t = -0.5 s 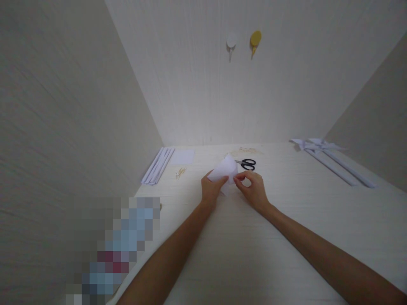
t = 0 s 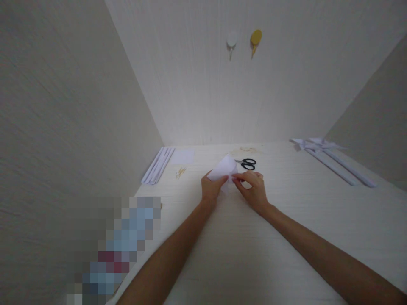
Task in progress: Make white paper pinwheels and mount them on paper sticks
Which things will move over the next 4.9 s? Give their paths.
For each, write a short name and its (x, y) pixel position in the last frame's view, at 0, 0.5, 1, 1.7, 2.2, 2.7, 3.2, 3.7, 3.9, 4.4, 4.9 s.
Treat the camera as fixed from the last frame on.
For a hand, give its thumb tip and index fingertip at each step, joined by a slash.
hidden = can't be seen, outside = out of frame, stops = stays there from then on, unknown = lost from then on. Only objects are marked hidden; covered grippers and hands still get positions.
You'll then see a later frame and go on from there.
white paper square folded into pinwheel blades: (226, 172) (226, 172) (226, 172) (230, 174) (230, 174) (231, 182) (233, 187) (224, 174) (223, 174) (223, 173) (229, 173)
left hand: (229, 176)/(224, 171) (228, 176)/(224, 171) (229, 175)/(225, 172) (232, 179)/(227, 172) (231, 176)/(228, 171) (232, 187)/(231, 167) (232, 189)/(232, 169) (222, 172)/(218, 168) (221, 171)/(218, 169) (222, 173)/(218, 168) (229, 177)/(219, 168)
right hand: (234, 179)/(232, 179) (234, 180)/(229, 178) (234, 180)/(229, 179) (233, 180)/(241, 164) (235, 179)/(243, 166) (235, 188)/(235, 167) (238, 189)/(234, 170) (241, 184)/(233, 185) (238, 186)/(230, 189) (230, 185)/(230, 187) (233, 177)/(234, 179)

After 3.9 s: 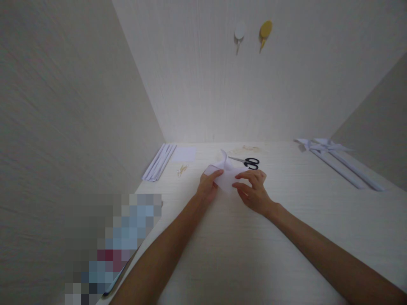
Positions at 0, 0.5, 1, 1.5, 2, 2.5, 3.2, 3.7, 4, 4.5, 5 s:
white paper square folded into pinwheel blades: (226, 173) (226, 172) (232, 172) (233, 172) (233, 172) (232, 172) (235, 173) (235, 179) (234, 183) (231, 180) (225, 174)
left hand: (224, 170)/(222, 167) (226, 171)/(221, 167) (232, 176)/(222, 167) (233, 176)/(222, 167) (234, 177)/(223, 166) (231, 174)/(220, 165) (236, 175)/(224, 168) (227, 170)/(227, 166) (234, 184)/(225, 166) (231, 181)/(220, 165) (227, 173)/(219, 165)
right hand: (242, 186)/(233, 189) (234, 184)/(233, 186) (236, 176)/(237, 178) (237, 176)/(238, 178) (237, 176)/(239, 179) (236, 176)/(244, 165) (238, 175)/(246, 166) (238, 177)/(242, 162) (235, 183)/(238, 164) (235, 177)/(239, 162) (236, 188)/(227, 190)

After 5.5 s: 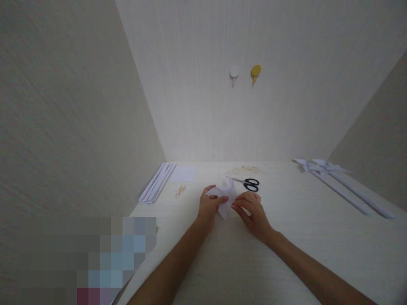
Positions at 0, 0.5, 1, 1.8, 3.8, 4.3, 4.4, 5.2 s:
white paper square folded into pinwheel blades: (226, 195) (229, 194) (229, 194) (230, 197) (232, 194) (222, 202) (226, 193) (233, 181)
wooden toothpick: hidden hidden hidden hidden hidden hidden (226, 192) (242, 183)
left hand: (228, 197)/(216, 185) (230, 199)/(218, 186) (230, 199)/(218, 186) (232, 200)/(219, 185) (229, 200)/(218, 189) (230, 195)/(221, 189) (229, 196)/(219, 187) (233, 183)/(222, 177)
right hand: (234, 206)/(232, 208) (234, 200)/(235, 206) (234, 199)/(237, 207) (234, 199)/(238, 207) (181, 188)/(181, 191) (214, 192)/(211, 194) (228, 194)/(226, 195) (246, 184)/(245, 189)

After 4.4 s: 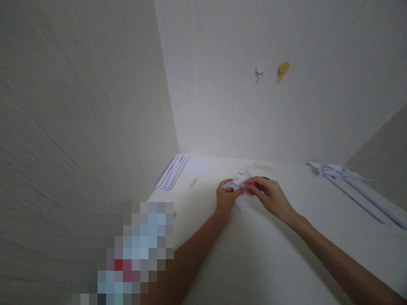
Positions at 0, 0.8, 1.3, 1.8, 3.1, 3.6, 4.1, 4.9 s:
white paper square folded into pinwheel blades: (241, 186) (253, 175) stops
wooden toothpick: (245, 185) (264, 176) (258, 179) stops
left hand: (245, 189)/(233, 180) (254, 177)/(242, 170) (256, 180)/(243, 171) (256, 180)/(241, 169) stops
right hand: (247, 187)/(244, 188) (269, 178)/(267, 182) (264, 180)/(261, 184) (262, 180)/(262, 187) (263, 182)/(257, 186) (263, 182)/(256, 185) (261, 182)/(257, 186) (261, 184)/(256, 189)

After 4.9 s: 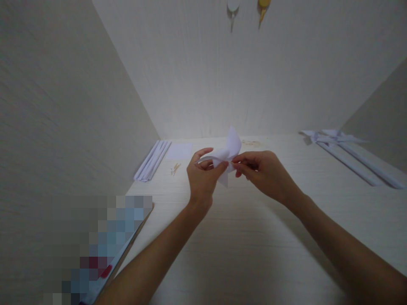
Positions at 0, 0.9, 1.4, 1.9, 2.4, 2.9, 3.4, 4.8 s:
white paper square folded into pinwheel blades: (229, 158) (230, 160) (231, 161) (231, 161) (230, 161) (229, 162) (227, 162) (230, 176)
wooden toothpick: (231, 161) (232, 164) (234, 166) (234, 166) (234, 166) (233, 165) (232, 165) (239, 171)
left hand: (230, 162)/(212, 150) (231, 164)/(217, 151) (232, 166)/(219, 153) (232, 167)/(219, 154) (235, 167)/(219, 154) (231, 165)/(216, 154) (229, 164)/(219, 157) (226, 185)/(226, 184)
right hand: (236, 166)/(231, 171) (241, 168)/(233, 172) (241, 168)/(237, 175) (239, 168)/(238, 174) (237, 169)/(240, 172) (234, 167)/(235, 163) (234, 167)/(233, 165) (242, 171)/(238, 169)

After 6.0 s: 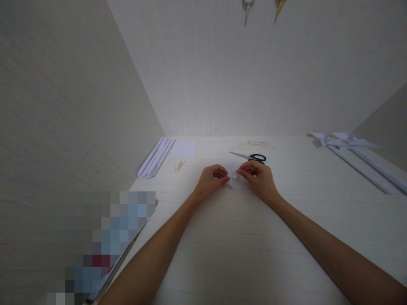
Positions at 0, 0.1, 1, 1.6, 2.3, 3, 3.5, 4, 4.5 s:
right hand: (237, 170)/(240, 171) (237, 171)/(239, 172) (237, 173)/(237, 175) (239, 172)/(239, 173) (240, 172)/(240, 174) (239, 173)/(239, 175) (238, 173)/(238, 174) (238, 174)/(236, 177) (236, 175)/(234, 178)

